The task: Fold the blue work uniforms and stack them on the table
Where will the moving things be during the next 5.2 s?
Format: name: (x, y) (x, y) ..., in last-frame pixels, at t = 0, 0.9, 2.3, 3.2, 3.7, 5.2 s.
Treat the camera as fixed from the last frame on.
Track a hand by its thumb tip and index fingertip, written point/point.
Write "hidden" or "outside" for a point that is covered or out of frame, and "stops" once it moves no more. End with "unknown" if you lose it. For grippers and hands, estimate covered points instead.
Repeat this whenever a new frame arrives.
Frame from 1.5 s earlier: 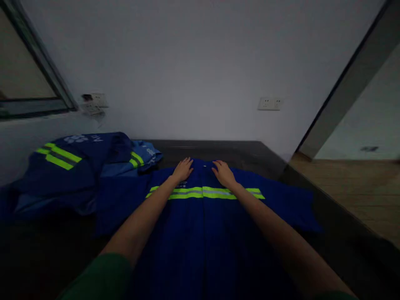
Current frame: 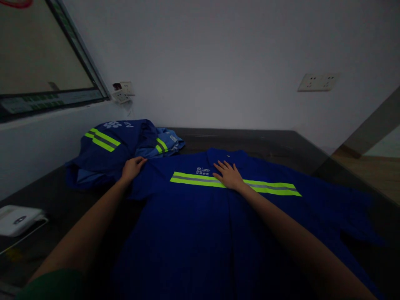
blue short-sleeved work shirt with reflective stripes: (229, 217) (225, 210) (223, 205) (224, 209) (225, 212) (223, 216)
left hand: (147, 160)/(146, 163) (194, 161)/(194, 155) (196, 148)/(196, 149) (202, 154)/(203, 149) (151, 166)/(152, 158) (141, 175)/(138, 177)

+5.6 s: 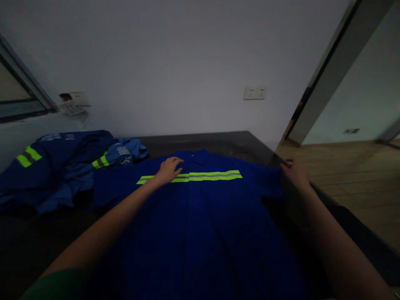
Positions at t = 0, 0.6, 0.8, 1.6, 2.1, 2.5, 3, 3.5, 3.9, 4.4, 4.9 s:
left hand: (180, 168)/(183, 162) (220, 162)/(218, 156) (217, 162)/(216, 156) (201, 156)/(198, 157) (200, 155)/(198, 159) (197, 154)/(198, 153) (213, 161)/(211, 155) (213, 161)/(211, 155) unknown
right hand: (278, 164)/(282, 160) (278, 176)/(275, 167) (277, 179)/(275, 169) (232, 155)/(232, 155) (229, 155)/(230, 157) (229, 154)/(229, 152) (228, 163)/(227, 157) (266, 167)/(266, 168) (266, 162)/(268, 165) (277, 177)/(281, 175) (274, 194)/(275, 190)

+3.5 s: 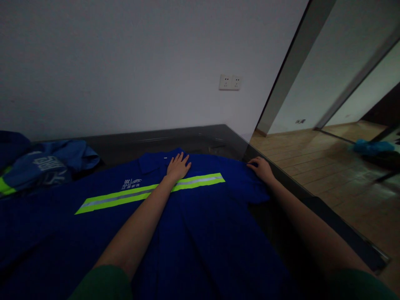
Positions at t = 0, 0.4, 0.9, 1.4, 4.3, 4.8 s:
blue short-sleeved work shirt with reflective stripes: (161, 229) (160, 229) (161, 230) (162, 229) (165, 284) (169, 256)
right hand: (247, 164)/(248, 164) (248, 158)/(249, 161) (260, 174)/(263, 171) (262, 199)/(261, 191) outside outside

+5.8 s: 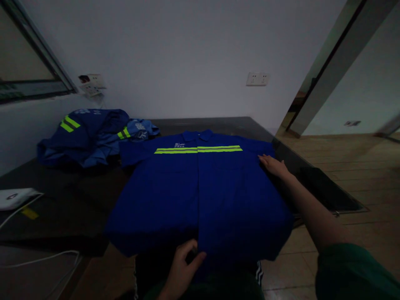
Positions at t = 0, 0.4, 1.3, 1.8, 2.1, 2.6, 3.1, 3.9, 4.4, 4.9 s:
blue short-sleeved work shirt with reflective stripes: (199, 186) (198, 187) (199, 184) (198, 183) (198, 183) (198, 179) (199, 190) (215, 183) (214, 183) (217, 179)
left hand: (206, 252)/(199, 261) (199, 245)/(198, 250) (206, 222)/(211, 203) (205, 213)/(209, 197) (139, 232)/(144, 227) (120, 249)/(113, 245) (103, 274)/(98, 273) (179, 277)/(190, 269) (182, 274)/(189, 268) (193, 259)/(200, 242)
right hand: (260, 160)/(258, 158) (259, 158)/(257, 156) (193, 175)/(193, 165) (193, 171)/(192, 162) (183, 164)/(183, 160) (126, 162)/(122, 158) (167, 136)/(168, 132) (204, 153)/(200, 149) (203, 148)/(205, 139) (206, 153)/(205, 144)

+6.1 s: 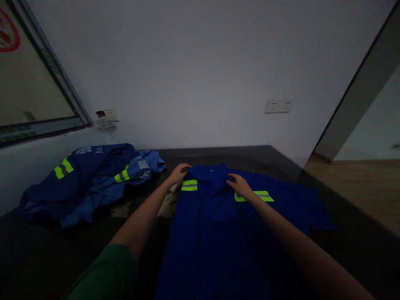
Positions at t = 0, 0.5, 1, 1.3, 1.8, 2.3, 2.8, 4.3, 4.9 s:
blue short-sleeved work shirt with reflective stripes: (230, 235) (230, 226) (229, 226) (230, 234) (233, 240) (236, 262) (240, 278) (242, 294) (242, 293)
left hand: (186, 172)/(190, 168) (190, 165)/(188, 169) (196, 177)/(198, 172) (202, 186)/(201, 177) (200, 177)/(198, 171) (202, 209)/(205, 198) (202, 233)/(205, 217) (213, 244)/(218, 232) (205, 231)/(209, 216)
right hand: (227, 181)/(226, 175) (226, 176)/(229, 177) (228, 196)/(224, 189) (222, 219)/(217, 217) (225, 225)/(221, 223) (221, 229)/(217, 220) (212, 227)/(209, 223) (229, 238)/(218, 233) (213, 253)/(208, 234)

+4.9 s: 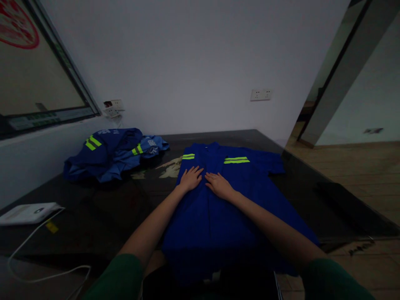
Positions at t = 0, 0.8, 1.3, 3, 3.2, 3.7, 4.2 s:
blue short-sleeved work shirt with reflective stripes: (222, 197) (226, 200) (233, 196) (209, 194) stops
left hand: (202, 177)/(204, 170) (204, 170)/(201, 164) (273, 175)/(273, 174) (194, 160)/(192, 154) (190, 163)/(188, 157) (210, 191)/(215, 188) (237, 259)/(255, 246)
right hand: (206, 185)/(203, 177) (294, 232)/(286, 233) (316, 253)/(309, 246) (223, 267)/(206, 263) (219, 263)/(206, 262) (232, 287)/(225, 290) (229, 178)/(233, 178)

